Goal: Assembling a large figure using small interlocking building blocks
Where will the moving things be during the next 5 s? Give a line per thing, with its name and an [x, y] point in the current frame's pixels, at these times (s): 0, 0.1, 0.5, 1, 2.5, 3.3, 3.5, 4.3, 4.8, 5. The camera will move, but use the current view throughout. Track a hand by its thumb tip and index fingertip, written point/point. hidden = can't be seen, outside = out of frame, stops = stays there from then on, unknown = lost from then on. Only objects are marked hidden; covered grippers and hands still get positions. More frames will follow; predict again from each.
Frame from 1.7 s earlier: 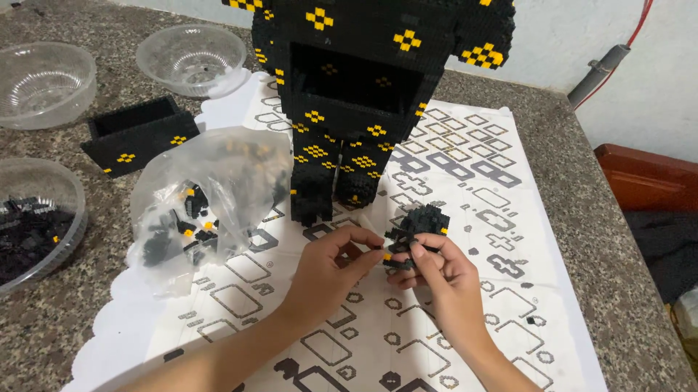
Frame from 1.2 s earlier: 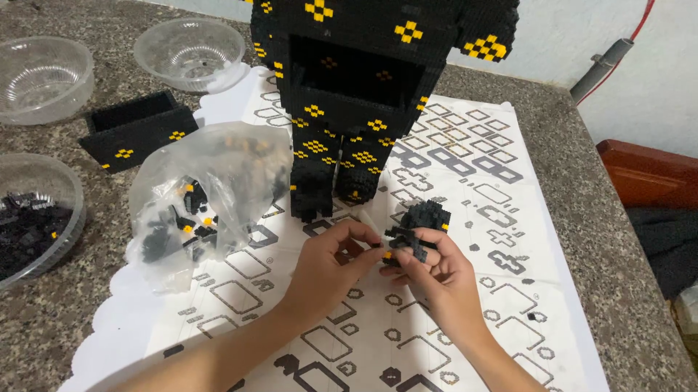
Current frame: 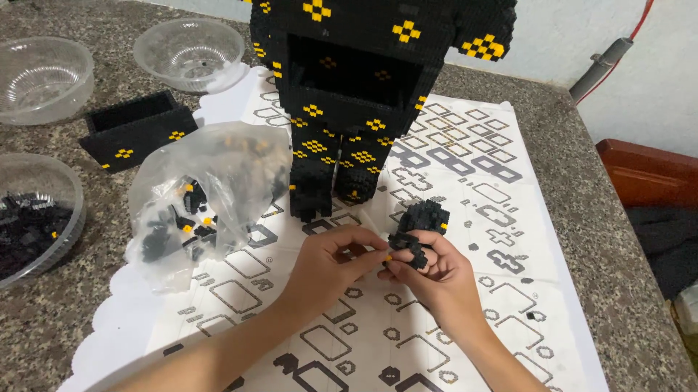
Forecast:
small black and yellow ring-shaped block assembly: [406, 248] [406, 248] [404, 245] [404, 247] [403, 247] [398, 252] [381, 260] [372, 272] stops
small white plastic mallet: [363, 219] [363, 219] [363, 219] [363, 219] [363, 219] [363, 219] [355, 229] [356, 256] [362, 268] [364, 259]
left hand: [383, 253]/[386, 251] [383, 252]/[388, 251] [381, 251]/[386, 249] [382, 250]/[386, 251] [381, 254]/[385, 250] [381, 260]/[375, 255] [349, 234]/[346, 234] [349, 249]/[343, 265] [359, 268]/[360, 277] [356, 254]/[364, 262]
right hand: [396, 266]/[403, 239] [397, 265]/[403, 239] [398, 262]/[402, 233] [396, 263]/[401, 232] [396, 267]/[403, 232] [389, 276]/[396, 231] [374, 282]/[373, 242] [379, 284]/[372, 255] [382, 283]/[371, 257] [378, 282]/[373, 261]

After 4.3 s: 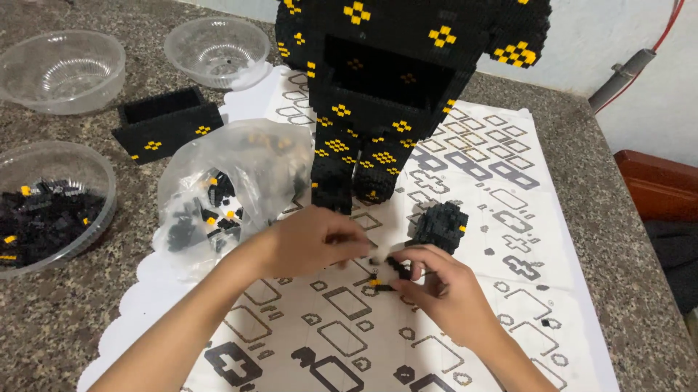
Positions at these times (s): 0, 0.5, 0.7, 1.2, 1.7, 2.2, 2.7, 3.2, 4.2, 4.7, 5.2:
small white plastic mallet: [375, 256] [383, 267] [385, 259] [376, 272] [370, 280] [380, 273] [383, 261] [377, 272] [375, 233] stops
left hand: [370, 248]/[362, 264] [380, 267]/[380, 277] [377, 254]/[384, 261] [373, 271]/[368, 282] [366, 276]/[362, 284] [376, 272]/[375, 281] [378, 260]/[383, 269] [375, 272]/[357, 288] [355, 241]/[373, 227] [354, 241]/[371, 230] [261, 249]/[263, 267]

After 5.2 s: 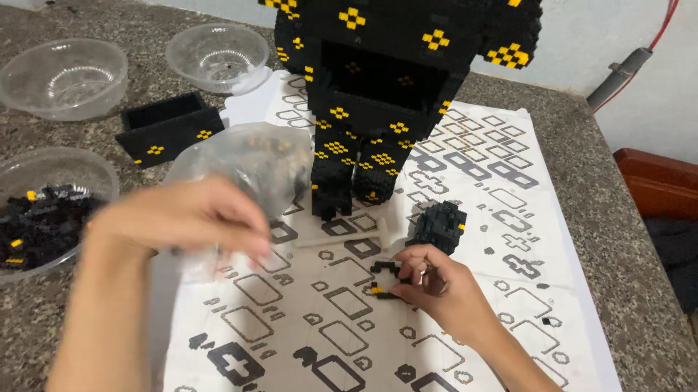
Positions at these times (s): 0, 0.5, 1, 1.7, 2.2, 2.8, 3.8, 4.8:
tiny black brick: hidden [237, 214] [242, 220] [366, 269] [374, 272] [373, 283] [378, 296] [380, 295]
left hand: [260, 250]/[263, 268] [229, 226]/[233, 219] [228, 225]/[245, 223] [364, 268]/[357, 276] [366, 266]/[369, 271] [369, 282]/[375, 286] [372, 299]/[378, 299] [375, 296]/[380, 298]
right hand: [394, 289]/[395, 264] [392, 288]/[389, 261] [396, 290]/[392, 265] [394, 290]/[392, 268] [392, 292]/[392, 261] [400, 287]/[390, 271] [387, 304]/[387, 266] [391, 302]/[387, 266]

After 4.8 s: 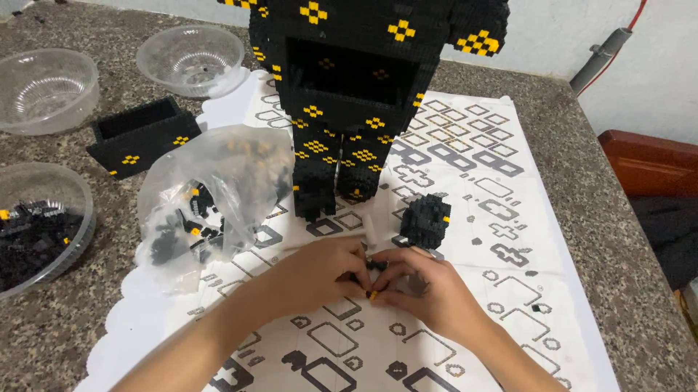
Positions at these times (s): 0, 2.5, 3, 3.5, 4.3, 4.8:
left hand: [363, 292]/[368, 294] [356, 298]/[357, 299] [359, 298]/[361, 298] [361, 294]/[357, 292] stops

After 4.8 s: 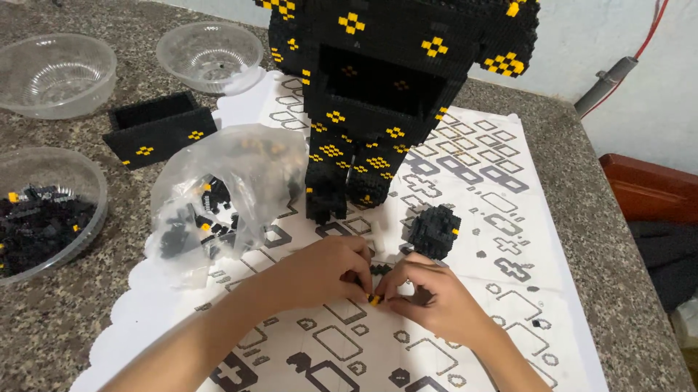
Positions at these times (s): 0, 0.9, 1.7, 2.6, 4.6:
left hand: [366, 299]/[365, 299] [366, 295]/[368, 300] [366, 296]/[366, 300] [362, 298]/[365, 301] [364, 237]/[374, 245]

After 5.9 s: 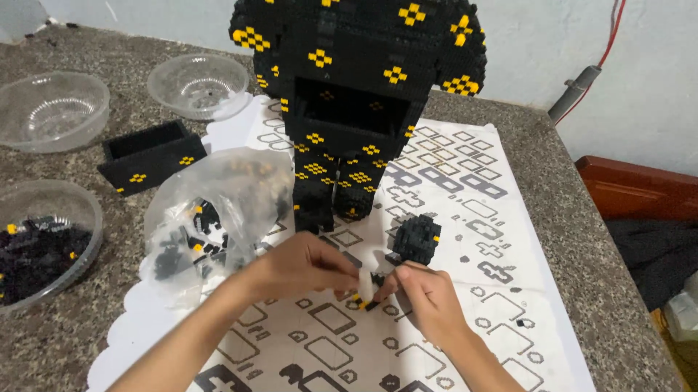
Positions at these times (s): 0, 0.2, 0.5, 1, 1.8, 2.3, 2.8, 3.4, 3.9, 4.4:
small black and yellow ring-shaped block assembly: [368, 292] [368, 292] [368, 293] [368, 291] [377, 291] [379, 289] [377, 284] [372, 276] stops
small white plastic mallet: [361, 282] [362, 285] [359, 290] [360, 282] [357, 245] stops
left hand: [354, 286]/[356, 291] [355, 290]/[359, 294] [354, 292]/[358, 294] [357, 283]/[353, 288] [343, 262]/[360, 251] [358, 278]/[371, 282] [356, 276]/[365, 282] [230, 245]/[239, 251] [207, 234]/[213, 232] [217, 219]/[224, 220]
right hand: [403, 265]/[376, 300] [402, 264]/[376, 299] [401, 265]/[378, 297] [399, 268]/[377, 299] [365, 308]/[369, 271] [367, 306]/[372, 275] [362, 295]/[372, 272] [360, 273]/[363, 270] [357, 280]/[355, 267] [373, 263]/[358, 266]

